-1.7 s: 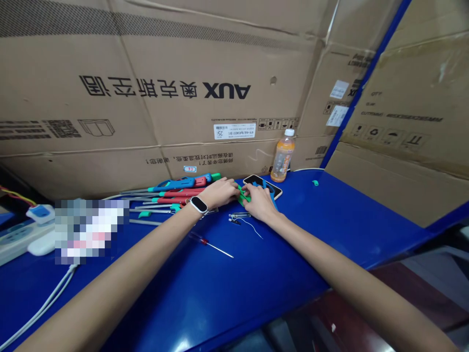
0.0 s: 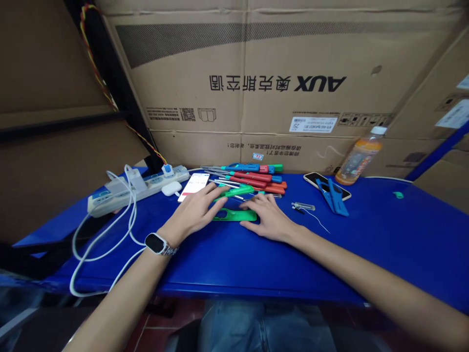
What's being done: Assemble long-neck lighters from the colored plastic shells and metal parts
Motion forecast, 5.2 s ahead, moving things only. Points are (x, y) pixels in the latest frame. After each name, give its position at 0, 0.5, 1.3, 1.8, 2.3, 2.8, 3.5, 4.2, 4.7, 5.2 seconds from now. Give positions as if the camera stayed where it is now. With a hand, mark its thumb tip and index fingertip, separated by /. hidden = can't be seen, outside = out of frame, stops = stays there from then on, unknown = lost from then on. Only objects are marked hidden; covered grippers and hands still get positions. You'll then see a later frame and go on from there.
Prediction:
green lighter shell half: (237, 215) (250, 222) stops
green lighter shell half: (238, 192) (254, 187) (253, 186) (255, 190) (248, 194) stops
metal lighter neck with igniter assembly: (234, 190) (234, 190) (234, 190) (239, 190) (244, 190) (237, 209) (236, 209) (237, 209) (236, 207) (236, 196)
red long-neck lighter: (256, 186) (256, 186) (256, 186) (256, 186) (256, 186) (248, 179) (258, 182) (260, 184) (260, 187) (275, 195)
red long-neck lighter: (256, 178) (256, 178) (256, 178) (256, 178) (256, 178) (256, 178) (253, 175) (259, 176) (262, 172) (271, 178)
left hand: (225, 200)/(229, 189) (244, 228)/(246, 217) (237, 195)/(238, 197) (238, 188)/(240, 189) (237, 193)/(233, 198) (241, 209)/(239, 214) (243, 210)/(239, 217) (243, 209)/(239, 216) (244, 209)/(239, 216) (237, 195)/(233, 204)
right hand: (242, 224)/(240, 211) (258, 190)/(257, 183) (254, 190)/(250, 184) (259, 204)/(257, 197) (262, 198)/(262, 194) (251, 183)/(249, 179) (253, 182)/(254, 180) (255, 178)/(255, 178) (260, 179)/(255, 177) (256, 201)/(252, 199)

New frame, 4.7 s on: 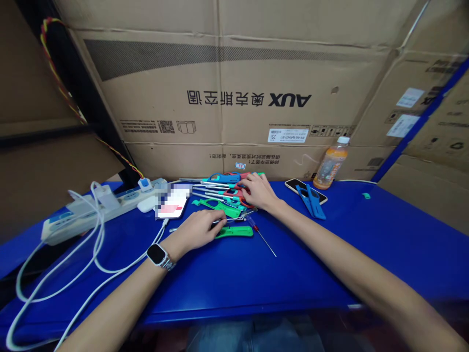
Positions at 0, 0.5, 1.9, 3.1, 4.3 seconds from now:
metal lighter neck with igniter assembly: (220, 221) (218, 210) (230, 220) (181, 229) (178, 231)
red long-neck lighter: (244, 198) (257, 206) stops
red long-neck lighter: (245, 183) (253, 189) stops
left hand: (228, 223)/(224, 230) (220, 209)/(216, 218) (230, 229)/(233, 228) (226, 235)/(228, 241) (225, 232)/(231, 235)
right hand: (243, 190)/(239, 188) (240, 213)/(236, 212) (230, 227)/(239, 227) (235, 228)/(237, 229) (237, 226)/(235, 225)

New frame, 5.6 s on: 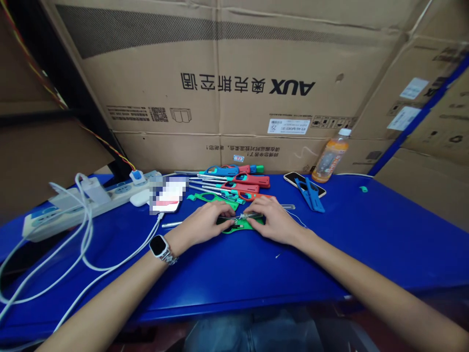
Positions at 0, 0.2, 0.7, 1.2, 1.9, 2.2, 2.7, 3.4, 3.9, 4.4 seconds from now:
green lighter shell half: (240, 225) (240, 225) (238, 225) (236, 228) (230, 226) stops
metal lighter neck with igniter assembly: (174, 225) (174, 224) (172, 227) (167, 230) (207, 225) (222, 223) (215, 223) (212, 224) stops
left hand: (234, 221)/(235, 218) (231, 219)/(234, 222) (230, 220)/(233, 222) (228, 219)/(229, 223) (225, 220)/(228, 223) (222, 219)/(223, 224) (215, 224)/(217, 224) (212, 224)/(214, 226) (213, 227)/(214, 229) (215, 227)/(216, 224)
right hand: (248, 220)/(244, 217) (249, 222)/(243, 219) (245, 223)/(239, 220) (245, 223)/(241, 221) (235, 218)/(233, 222) stops

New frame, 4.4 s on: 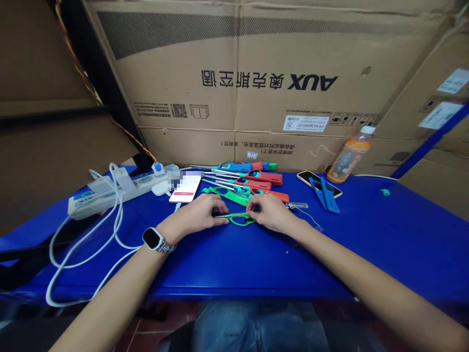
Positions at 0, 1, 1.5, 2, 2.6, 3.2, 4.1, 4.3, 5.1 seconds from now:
green lighter shell half: (244, 219) (254, 217) (254, 217) (254, 217) (254, 217) (254, 217) (247, 218) stops
metal lighter neck with igniter assembly: (226, 215) (219, 214) (219, 214) (219, 214) (219, 214) (219, 214) (185, 216) (186, 217) hidden
red long-neck lighter: (269, 195) (269, 195) (257, 191) (271, 198) stops
teal lighter trigger: hidden hidden hidden hidden (246, 186) (244, 202) (243, 216) (245, 217) (247, 217)
left hand: (228, 219)/(229, 216) (210, 200)/(213, 202) (236, 193)/(240, 196) (238, 192)/(242, 195) (241, 188)/(248, 182) (242, 200)/(247, 199) (237, 213)/(239, 216) (239, 214)/(240, 217) (244, 214)/(243, 217)
right hand: (251, 213)/(248, 214) (249, 199)/(247, 202) (254, 198)/(256, 197) (252, 195)/(245, 193) (252, 187)/(250, 185) (247, 203)/(247, 199) (251, 215)/(249, 213) stops

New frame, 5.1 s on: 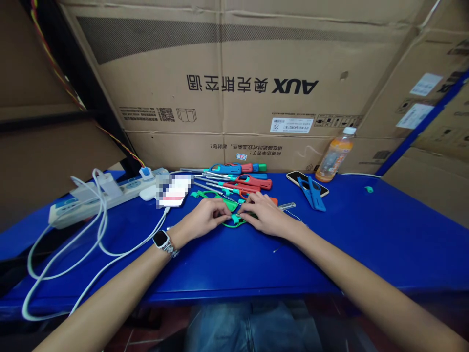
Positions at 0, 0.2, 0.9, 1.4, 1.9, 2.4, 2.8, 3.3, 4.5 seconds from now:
green lighter shell half: (227, 202) (227, 202) (227, 202) (227, 202) (227, 202) (227, 202) (227, 202) (219, 202) (242, 211)
left hand: (232, 216)/(231, 220) (231, 216)/(231, 220) (227, 224)/(226, 230) (227, 225)/(226, 230) (225, 222)/(232, 208) (227, 219)/(230, 221) (226, 224)/(229, 219) (214, 213)/(223, 209) (225, 215)/(223, 210)
right hand: (240, 216)/(239, 215) (234, 219)/(234, 212) (236, 220)/(233, 218) (235, 219)/(233, 218) (238, 217)/(233, 210) (243, 216)/(238, 218) (244, 220)/(239, 219) (240, 209)/(235, 206) (247, 217)/(245, 208)

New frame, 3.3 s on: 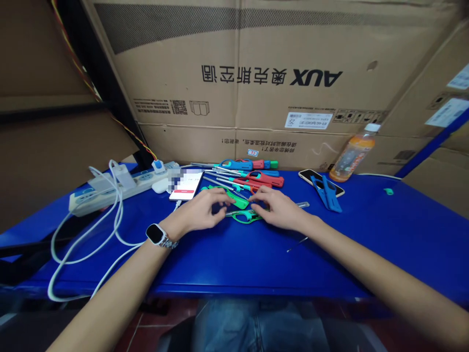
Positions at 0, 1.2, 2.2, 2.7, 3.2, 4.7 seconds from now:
green lighter shell half: (235, 199) (256, 210) (251, 214) (251, 214) (252, 214) (253, 206)
metal lighter neck with igniter assembly: (228, 214) hidden hidden hidden hidden (225, 187)
left hand: (225, 210)/(235, 206) (238, 212)/(235, 207) (229, 214)/(227, 214) (231, 215)/(228, 216) (231, 214)/(229, 215) (233, 194)/(234, 182)
right hand: (251, 207)/(246, 203) (259, 216)/(257, 206) (256, 219)/(253, 212) (256, 220)/(254, 212) (256, 218)/(253, 211) (250, 208)/(256, 220)

